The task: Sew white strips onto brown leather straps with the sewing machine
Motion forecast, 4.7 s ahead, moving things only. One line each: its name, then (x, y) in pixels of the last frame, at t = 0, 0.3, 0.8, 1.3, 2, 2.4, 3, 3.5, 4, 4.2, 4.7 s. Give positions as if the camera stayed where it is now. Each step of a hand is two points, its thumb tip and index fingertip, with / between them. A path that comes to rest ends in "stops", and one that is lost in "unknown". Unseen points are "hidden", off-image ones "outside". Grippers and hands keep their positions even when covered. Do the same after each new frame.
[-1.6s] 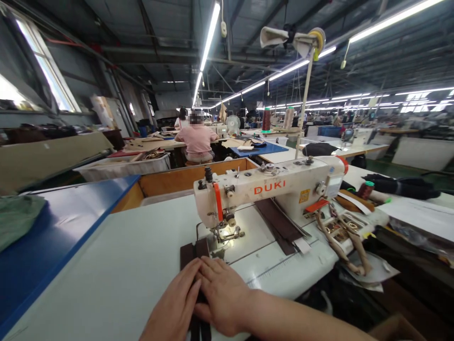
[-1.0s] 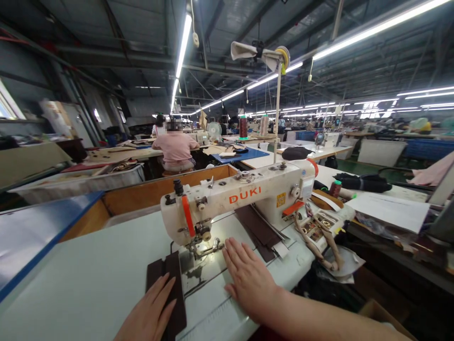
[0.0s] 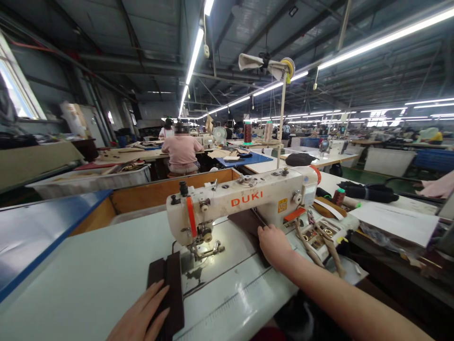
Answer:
dark brown zipper strap: (165, 299) (165, 299) (165, 299) (165, 299) (168, 304) (173, 308) (173, 324) outside (173, 333) (171, 330) (172, 318)
white-backed brown leather strip: (254, 226) (255, 226) (239, 299) outside (153, 317) (165, 312) (164, 325) (184, 337) (185, 327) (184, 322) (185, 312)
left hand: (160, 313)/(168, 288) (159, 314)/(166, 288) outside/(197, 323) unknown
right hand: (256, 241)/(260, 236) (257, 235)/(260, 233) (269, 293)/(265, 295) outside (165, 314)/(165, 312) (173, 340)/(178, 329) (173, 322)/(170, 305) outside outside/(183, 340) outside/(185, 334) (176, 340)/(187, 330)

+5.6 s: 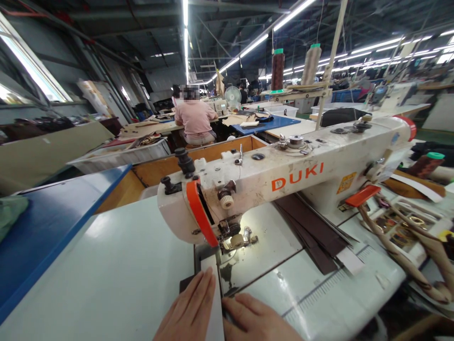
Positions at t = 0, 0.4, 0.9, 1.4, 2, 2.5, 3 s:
dark brown zipper strap: (199, 327) (199, 328) outside outside (214, 327) (215, 321) (215, 323)
white-backed brown leather strip: (216, 317) (217, 318) (216, 336) outside (229, 314) (229, 309) (230, 310)
right hand: outside/(212, 332) outside/(215, 331) outside/(228, 339) (219, 334)/(229, 329) (228, 303)/(235, 302) (226, 293)/(233, 293) (227, 295)/(233, 292)

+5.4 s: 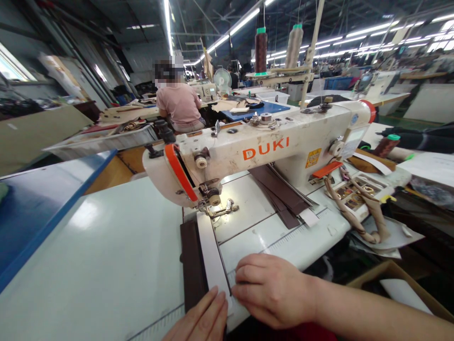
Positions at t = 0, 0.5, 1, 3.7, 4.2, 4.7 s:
dark brown zipper strap: (197, 270) (197, 270) (195, 267) (195, 270) (195, 265) (192, 236)
white-backed brown leather strip: (212, 260) (212, 259) (211, 259) (211, 260) (210, 255) (205, 231)
right hand: (244, 307)/(235, 299) (244, 305)/(233, 299) (238, 308)/(231, 305) (238, 311)/(234, 310) (234, 303)/(233, 301) (223, 256)/(222, 256)

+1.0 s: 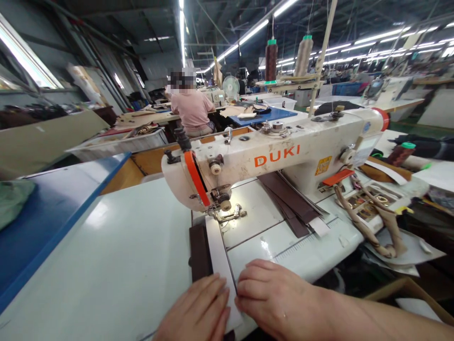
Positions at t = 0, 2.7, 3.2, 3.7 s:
dark brown zipper strap: (205, 271) (205, 274) (205, 269) (202, 239)
white-backed brown leather strip: (220, 263) (220, 265) (219, 259) (215, 235)
right hand: (247, 316)/(240, 312) (247, 319)/(242, 318) (243, 311)/(242, 308) (232, 261)/(230, 261)

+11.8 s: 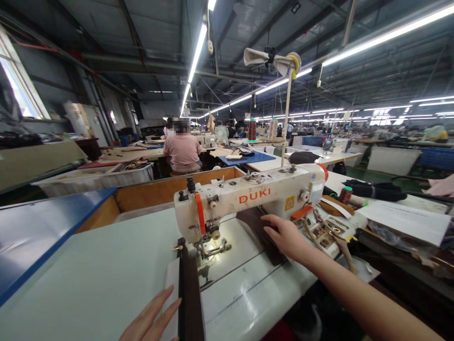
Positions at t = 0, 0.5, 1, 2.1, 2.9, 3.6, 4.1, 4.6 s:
dark brown zipper strap: hidden (181, 296) (181, 296) (180, 305) (188, 310) (189, 300) (188, 305) (188, 316)
white-backed brown leather strip: hidden (170, 303) (170, 303) (169, 312) (175, 315) (177, 304) (176, 309) (175, 323)
white-backed brown leather strip: (261, 227) (236, 259) (191, 317) (186, 314) (198, 319) (200, 308) (200, 312) (199, 322)

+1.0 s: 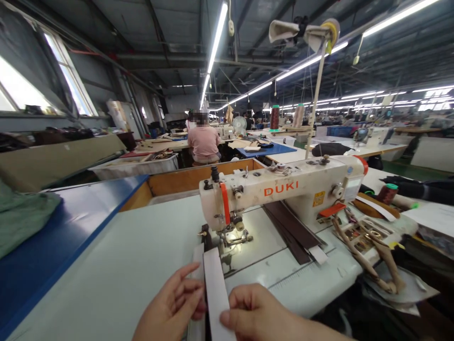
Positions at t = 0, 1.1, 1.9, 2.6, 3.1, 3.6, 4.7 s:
dark brown zipper strap: (204, 284) (206, 288) (213, 294) (214, 284) (213, 289) (213, 299) (219, 279)
white-backed brown leather strip: (196, 287) (195, 291) (201, 296) (203, 286) (202, 290) (201, 302) (209, 284)
white-backed brown leather strip: (218, 303) (211, 296) (222, 302) (224, 293) (223, 297) (223, 306) (227, 285)
right hand: (216, 324)/(229, 327) (219, 314)/(220, 304) (223, 324)/(227, 315) (229, 307)/(225, 299) (226, 314)/(223, 303) (231, 310)/(232, 308) (227, 274)/(234, 279)

